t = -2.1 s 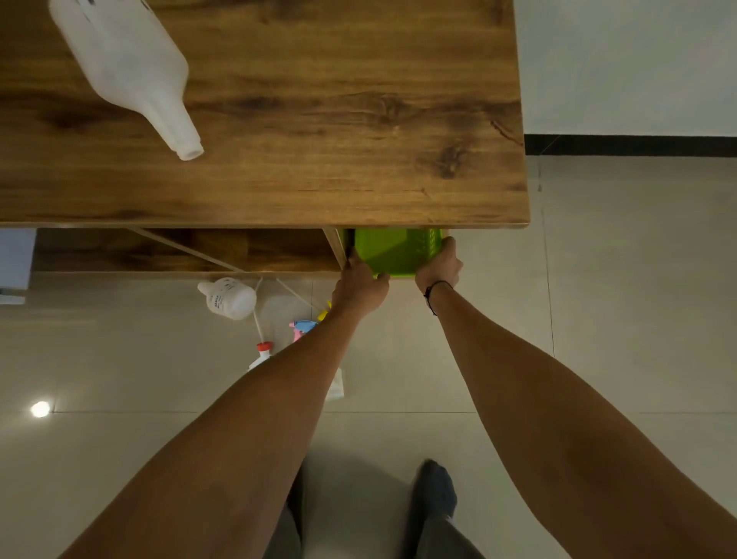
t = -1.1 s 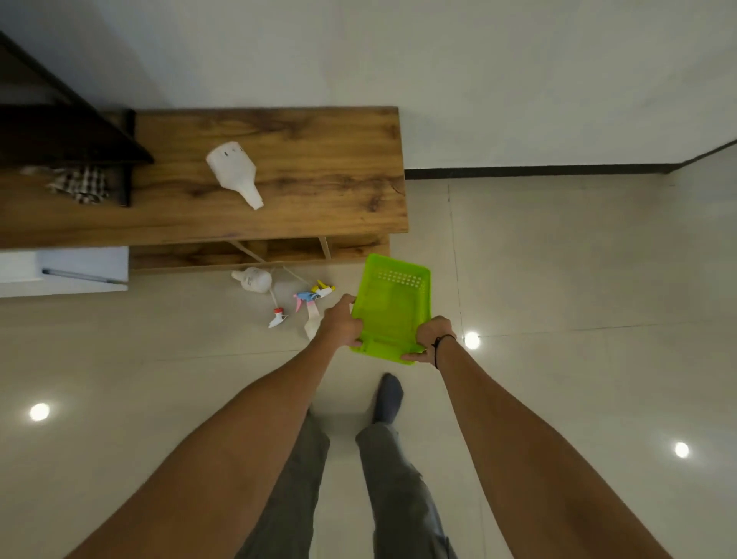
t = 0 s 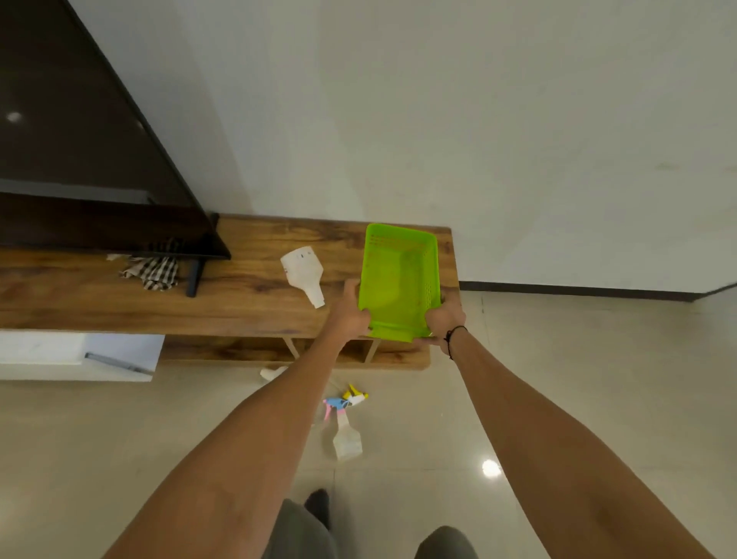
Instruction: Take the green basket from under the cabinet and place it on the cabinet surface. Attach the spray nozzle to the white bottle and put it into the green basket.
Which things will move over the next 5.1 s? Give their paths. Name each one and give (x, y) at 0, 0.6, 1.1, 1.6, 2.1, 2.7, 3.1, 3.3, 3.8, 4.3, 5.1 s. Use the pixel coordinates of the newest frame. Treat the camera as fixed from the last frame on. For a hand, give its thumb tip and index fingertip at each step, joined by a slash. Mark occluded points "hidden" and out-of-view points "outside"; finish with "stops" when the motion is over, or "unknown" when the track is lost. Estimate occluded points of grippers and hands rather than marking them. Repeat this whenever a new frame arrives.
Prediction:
green plastic basket: (400, 282) (388, 268) stops
white plastic bottle: (303, 273) (303, 273) (303, 273) (303, 273) (309, 278) (276, 342) (276, 383) (283, 399) (279, 427) (278, 438) (285, 447)
white spray nozzle with red collar: (303, 425) (303, 425) (303, 425) (303, 425) (303, 425) (303, 425) (303, 425) (303, 425) (303, 425) (303, 425) (305, 382)
left hand: (368, 313)/(364, 287) (360, 301)/(355, 277) (361, 269)/(351, 291) (336, 270)/(331, 275) (280, 287)/(301, 258) (293, 359)/(271, 329) (291, 396)/(268, 376) (295, 406)/(272, 394) (292, 432)/(274, 428) (288, 443)/(270, 438) (296, 454)/(276, 447)
right hand: (432, 318)/(431, 299) (411, 305)/(415, 291) (413, 268)/(422, 275) (368, 247)/(375, 245) (298, 257)/(305, 246) (248, 335)/(263, 342) (267, 376)/(269, 381) (274, 388)/(277, 398) (291, 418)/(284, 419) (313, 423)/(298, 423) (301, 400)/(302, 390)

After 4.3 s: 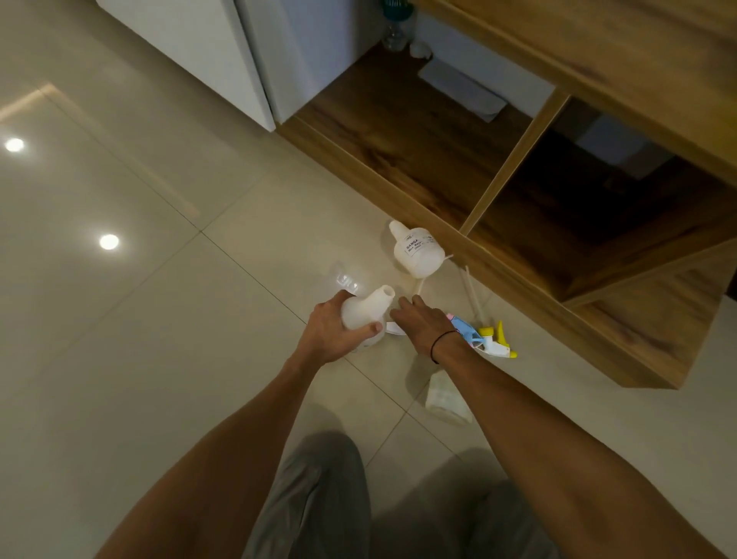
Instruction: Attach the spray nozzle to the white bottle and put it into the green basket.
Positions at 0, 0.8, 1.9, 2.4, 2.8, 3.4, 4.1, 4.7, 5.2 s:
white plastic bottle: (365, 311) (370, 328) (402, 345) (405, 346) (413, 342) (416, 357) (424, 347) (417, 357) (412, 366)
white spray nozzle with red collar: (395, 328) (479, 247) (605, 280) (534, 287) (479, 307) (492, 331) (502, 342) (495, 357) (502, 364)
left hand: (381, 324)/(357, 301) (388, 345)/(362, 316) (421, 362)/(390, 332) (426, 363)/(393, 329) (437, 365)/(405, 323) (442, 383)/(422, 345) (447, 388)/(411, 333) (435, 395)/(414, 344) (434, 400)/(422, 363)
right hand: (419, 331)/(399, 315) (457, 268)/(472, 252) (572, 296)/(596, 278) (505, 307)/(523, 292) (466, 332)/(463, 317) (463, 370)/(469, 346) (462, 362)/(474, 355) (467, 393)/(470, 363) (479, 403)/(475, 377)

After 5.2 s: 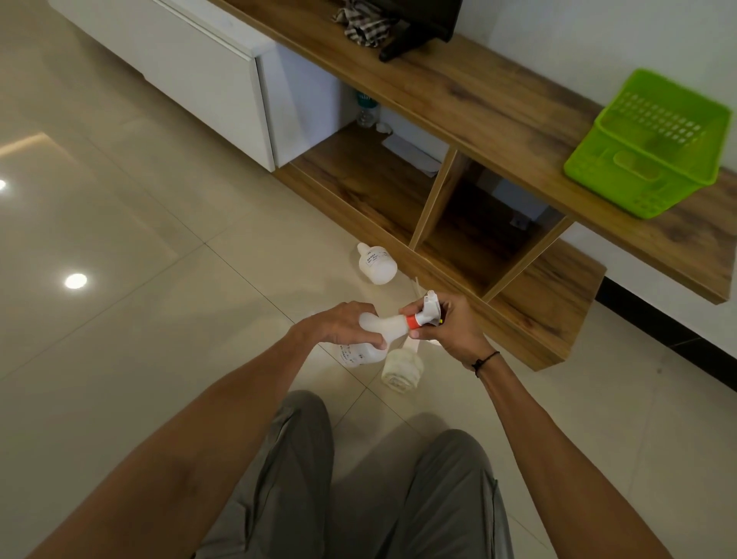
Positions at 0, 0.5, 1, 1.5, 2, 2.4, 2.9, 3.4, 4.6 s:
white plastic bottle: (371, 334) (376, 332) (388, 314) (383, 303) (388, 301) (387, 300) (388, 294) (395, 288) (545, 22)
white spray nozzle with red collar: (427, 311) (435, 308) (449, 304) (458, 300) (467, 298) (466, 300) (467, 295) (475, 289) outside
left hand: (384, 344)/(377, 324) (391, 344)/(380, 323) (403, 334)/(379, 292) (362, 271)/(382, 302) (373, 262)/(393, 279) (378, 284)/(388, 271) (376, 258)/(391, 289) (388, 273)/(390, 273) (534, 6)/(528, 12)
right hand: (411, 334)/(409, 316) (413, 332)/(416, 313) (415, 303)/(423, 320) (423, 303)/(432, 301) (431, 297)/(443, 300) (430, 300)/(440, 303) (434, 295)/(440, 298) (440, 288)/(447, 294) outside/(643, 12)

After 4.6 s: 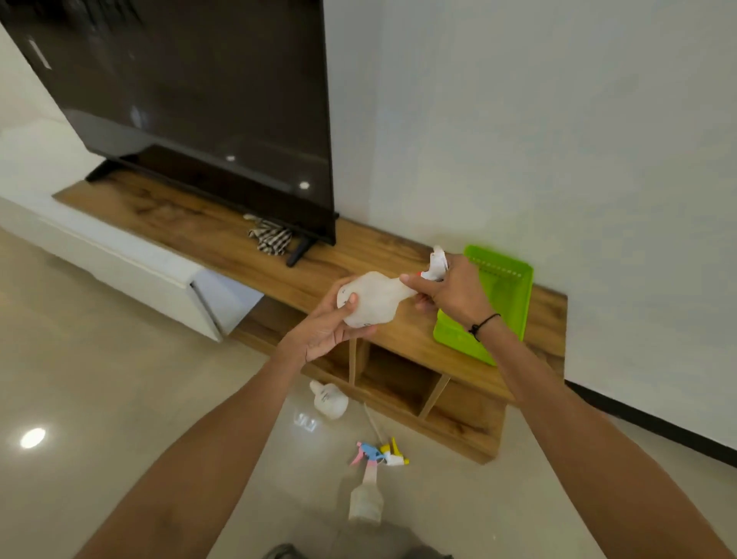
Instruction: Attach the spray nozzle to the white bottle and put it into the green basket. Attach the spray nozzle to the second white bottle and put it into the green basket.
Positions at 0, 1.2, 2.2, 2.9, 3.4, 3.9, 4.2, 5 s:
white plastic bottle: (372, 299) (482, 265) (476, 275) stops
white spray nozzle with red collar: (435, 266) (496, 231) (492, 236) stops
white plastic bottle: (329, 400) (329, 400) (329, 400) (329, 400) (329, 400) (329, 400) (320, 404) (332, 429)
left hand: (361, 298)/(364, 282) (483, 278)/(475, 276) (441, 251)/(440, 255) (317, 303)/(316, 307) (295, 362)/(294, 367) (306, 394)/(303, 398) (314, 397)/(301, 407) (344, 434)/(321, 423)
right hand: (403, 278)/(425, 291) (482, 244)/(506, 242) (477, 216)/(494, 224) (326, 289)/(336, 294) (308, 366)/(317, 360) (318, 404)/(319, 382) (319, 422)/(325, 396) (371, 429)/(375, 421)

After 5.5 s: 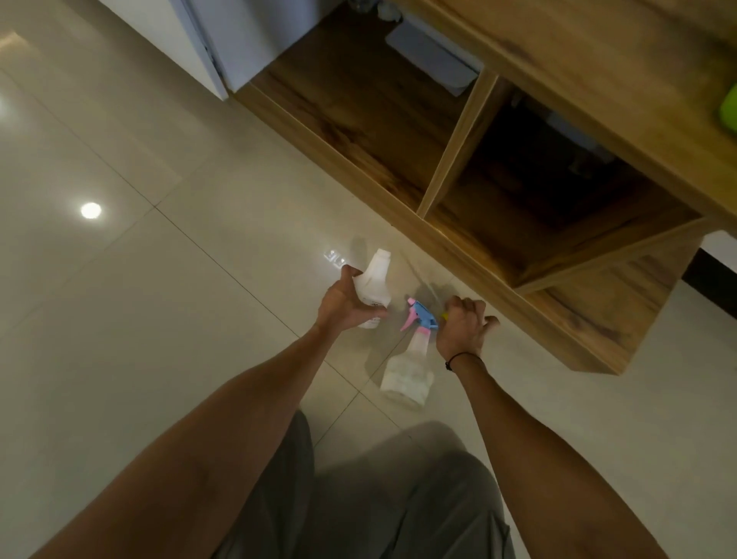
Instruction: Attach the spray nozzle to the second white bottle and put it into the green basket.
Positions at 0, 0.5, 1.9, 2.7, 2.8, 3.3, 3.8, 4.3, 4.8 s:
white plastic bottle: (372, 289) (364, 292) (402, 304) (403, 305) (400, 298) (401, 292) (402, 302) (404, 309) (413, 307)
yellow and white spray nozzle: (461, 315) (497, 302) (452, 321) (470, 328) (474, 330) (493, 337) (493, 338) (495, 340) (506, 338)
left hand: (387, 312)/(357, 278) (359, 333)/(355, 282) (409, 376)/(394, 308) (415, 366)/(391, 301) (378, 315)/(360, 284) (390, 325)/(389, 283) (384, 289)/(397, 319) (399, 297)/(404, 315) (394, 291)/(410, 317)
right hand: (447, 328)/(450, 311) (485, 341)/(477, 302) (447, 341)/(442, 321) (433, 339)/(468, 343) (437, 337)/(471, 344) (458, 336)/(479, 354) (455, 347)/(484, 353) (461, 350)/(486, 355) (470, 345)/(488, 348)

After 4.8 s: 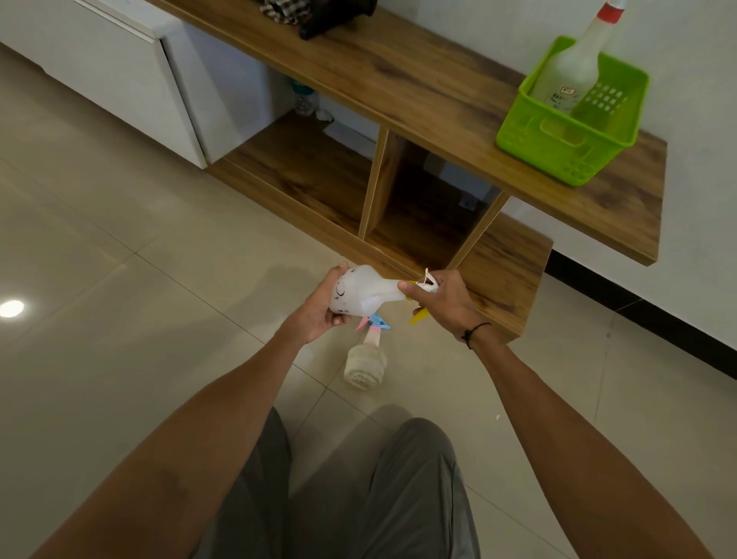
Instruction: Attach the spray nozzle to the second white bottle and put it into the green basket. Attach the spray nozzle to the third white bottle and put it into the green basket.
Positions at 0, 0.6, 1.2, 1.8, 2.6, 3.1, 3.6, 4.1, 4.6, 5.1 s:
white plastic bottle: (363, 290) (388, 208) outside (594, 93) (587, 119) (585, 121) (585, 121) (585, 121) (585, 121) hidden
yellow and white spray nozzle: (425, 288) (450, 161) outside (633, 26) (614, 69) (653, 72) (653, 72) (653, 72) hidden hidden
left hand: (346, 266)/(361, 289) (355, 175)/(378, 198) outside (582, 67)/(590, 64) (598, 59)/(597, 68) outside (392, 29)/(398, 33) (328, 176)/(332, 185) (350, 251)/(339, 266) (377, 352)/(347, 328)
right hand: (398, 281)/(416, 300) (425, 138)/(464, 151) outside outside (628, 27)/(662, 8) outside outside/(414, 5) (330, 156)/(340, 168) (351, 242)/(358, 252) (370, 313)/(385, 317)

